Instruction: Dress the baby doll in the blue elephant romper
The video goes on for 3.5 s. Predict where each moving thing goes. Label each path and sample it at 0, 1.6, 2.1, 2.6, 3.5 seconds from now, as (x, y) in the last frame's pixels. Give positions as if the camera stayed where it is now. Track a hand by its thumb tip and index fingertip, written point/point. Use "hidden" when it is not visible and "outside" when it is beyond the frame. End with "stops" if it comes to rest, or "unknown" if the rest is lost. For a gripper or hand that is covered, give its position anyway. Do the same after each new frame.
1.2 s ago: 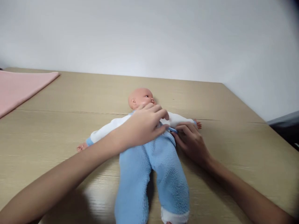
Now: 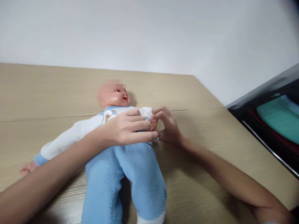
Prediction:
blue elephant romper: (122, 161) (128, 157) (127, 158) stops
left hand: (152, 133)/(154, 137) (141, 107)/(143, 108) (139, 106)/(143, 108) (132, 109)/(138, 110) (96, 131)/(96, 129)

